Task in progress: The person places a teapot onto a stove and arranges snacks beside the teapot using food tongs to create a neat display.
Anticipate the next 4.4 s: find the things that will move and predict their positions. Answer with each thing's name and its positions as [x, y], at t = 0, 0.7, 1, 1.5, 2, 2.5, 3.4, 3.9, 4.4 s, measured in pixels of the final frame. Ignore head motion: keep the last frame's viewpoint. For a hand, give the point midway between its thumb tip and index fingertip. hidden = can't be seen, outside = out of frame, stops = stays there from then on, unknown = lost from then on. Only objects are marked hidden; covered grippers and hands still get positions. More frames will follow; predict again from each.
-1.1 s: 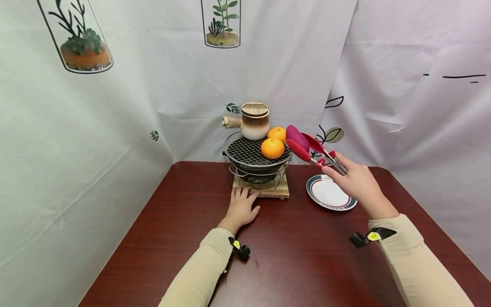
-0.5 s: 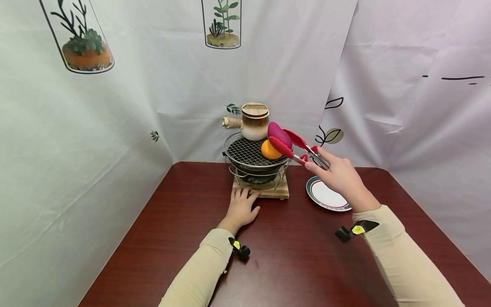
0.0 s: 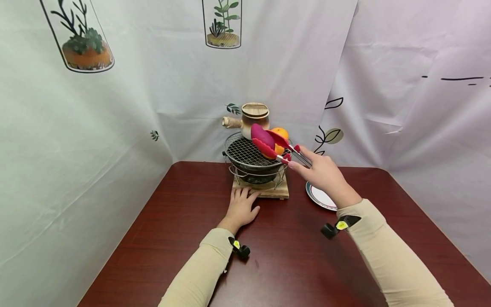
purple sweet potato: [262, 137] [248, 139] [245, 140] [241, 140] [244, 146] stops
red-tipped metal food tongs: [285, 153] [271, 156] [267, 155] [261, 149] [261, 149] [262, 150] [276, 136] [305, 130] [335, 134]
right hand: [292, 154] [274, 155] [270, 154] [262, 150] [261, 151] [261, 149] [280, 133] [309, 126] [340, 131]

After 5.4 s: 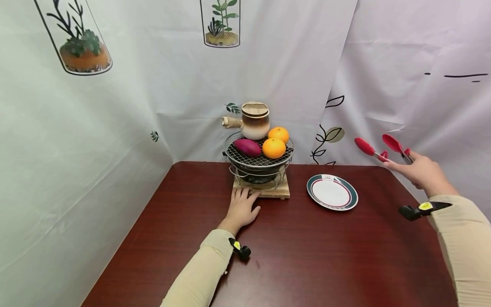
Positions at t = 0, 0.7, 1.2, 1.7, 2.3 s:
red-tipped metal food tongs: [392, 154] [393, 173] [388, 182] [382, 188] [379, 187]
right hand: [395, 161] [403, 176] [397, 187] [390, 195] [386, 198]

